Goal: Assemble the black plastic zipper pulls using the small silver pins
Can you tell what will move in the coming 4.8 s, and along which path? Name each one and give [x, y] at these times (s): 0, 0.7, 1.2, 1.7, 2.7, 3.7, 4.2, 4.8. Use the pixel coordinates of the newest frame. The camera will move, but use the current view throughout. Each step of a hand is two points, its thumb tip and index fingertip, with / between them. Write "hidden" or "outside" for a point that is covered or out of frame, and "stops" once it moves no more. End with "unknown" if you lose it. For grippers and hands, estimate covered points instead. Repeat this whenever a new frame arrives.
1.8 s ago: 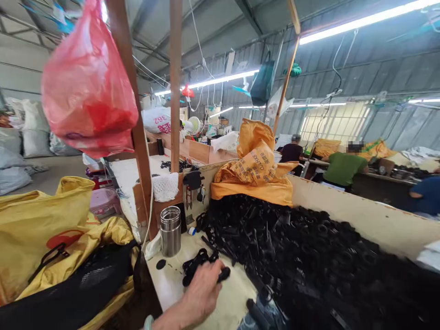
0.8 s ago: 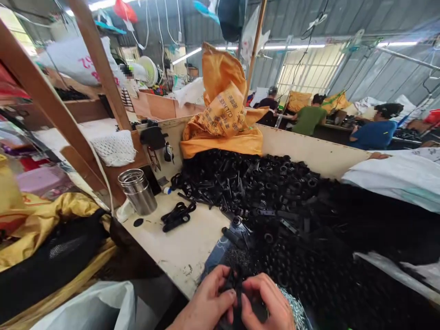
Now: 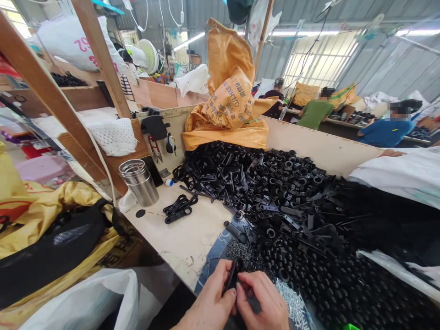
black plastic zipper pull with ring end: [232, 278] [231, 281] [232, 281] [232, 282] [232, 282] [230, 281] [227, 287] [224, 287]
left hand: [237, 295]/[240, 277] [238, 296]/[237, 282] [235, 295]/[238, 282] [236, 296]/[237, 283] [236, 301]/[237, 281] [239, 298]/[237, 283] [230, 285]/[230, 284] [228, 280]/[232, 278]
right hand: [244, 285]/[239, 280] [243, 291]/[236, 282] [244, 291]/[236, 282] [243, 292]/[236, 284] [242, 294]/[235, 286] [237, 304]/[228, 295] [242, 310]/[232, 283] [247, 310]/[231, 280]

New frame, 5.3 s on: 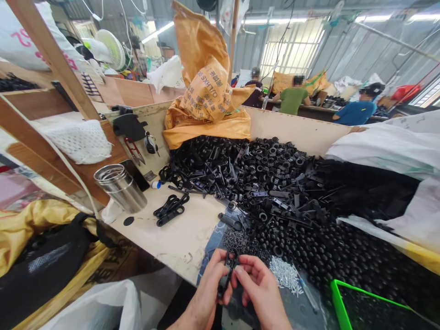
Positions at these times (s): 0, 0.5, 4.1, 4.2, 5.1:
black plastic zipper pull with ring end: [225, 275] [228, 268] [227, 261] [235, 270] [231, 284]
left hand: [228, 269]/[232, 263] [235, 268]/[235, 265] [234, 256]/[238, 256] [238, 263]/[244, 262] [238, 305]/[248, 276]

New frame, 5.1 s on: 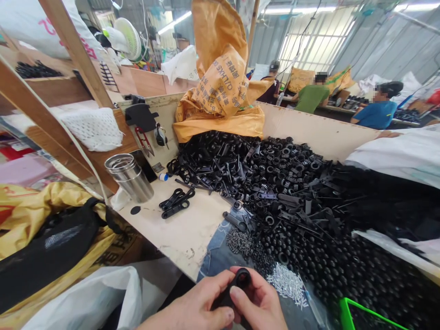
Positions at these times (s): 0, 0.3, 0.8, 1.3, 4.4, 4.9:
black plastic zipper pull with ring end: [232, 288] [231, 279] [230, 282] [237, 276] hidden [240, 273]
left hand: [239, 312]/[251, 282] [233, 290]/[238, 284] [231, 292]/[232, 294] [233, 289]/[230, 291] unknown
right hand: [234, 287]/[230, 273] [234, 279]/[234, 270] [236, 278]/[238, 263] [244, 273]/[245, 262] unknown

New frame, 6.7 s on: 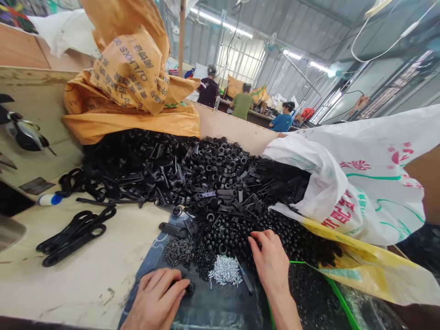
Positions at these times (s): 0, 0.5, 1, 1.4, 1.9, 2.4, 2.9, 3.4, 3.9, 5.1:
black plastic zipper pull with ring end: [184, 287] [182, 291] [181, 288] [177, 291] [175, 294] [180, 297] [181, 301] [185, 295] [188, 289] hidden
black plastic knob: [257, 243] [235, 265] [201, 298] [187, 290] [186, 289] [189, 292] hidden hidden hidden hidden
small silver pin: hidden hidden hidden hidden hidden hidden [211, 286] [203, 286] [196, 285] hidden
left hand: [177, 289]/[189, 284] [175, 292]/[190, 282] [176, 292]/[187, 284] [174, 294]/[187, 282] [177, 293]/[187, 289] [183, 297]/[188, 296] [189, 290]/[196, 288] [188, 291]/[197, 283] [188, 289]/[196, 282] [190, 292]/[194, 296]
right hand: [254, 237]/[252, 236] [218, 270]/[215, 260] [193, 296]/[190, 288] [189, 292]/[187, 297] [190, 293]/[187, 297] [193, 294]/[187, 296] [217, 291]/[213, 291] [212, 293]/[209, 295] [201, 288]/[198, 296] [189, 285]/[195, 295]

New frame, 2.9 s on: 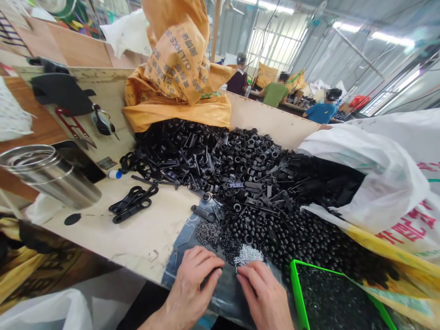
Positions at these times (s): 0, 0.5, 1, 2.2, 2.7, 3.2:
black plastic zipper pull with ring end: [212, 274] [215, 270] [218, 266] hidden [213, 273] [212, 274]
small silver pin: [238, 270] [231, 267] [224, 265] hidden [220, 270] hidden
right hand: [244, 275]/[240, 274] [239, 275]/[235, 277] [230, 268]/[227, 275] [220, 263]/[223, 272] unknown

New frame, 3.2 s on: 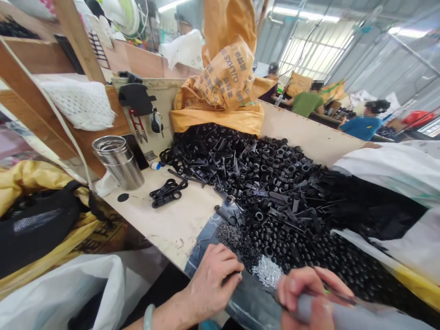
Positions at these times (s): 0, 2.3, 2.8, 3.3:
black plastic zipper pull with ring end: [232, 276] [85, 300] hidden hidden
bunch of black plastic zipper pulls: [168, 192] [168, 192] [175, 192] [190, 214]
left hand: [239, 274]/[244, 276] [82, 284]/[89, 261] [169, 194]/[176, 183] [184, 211]/[189, 199]

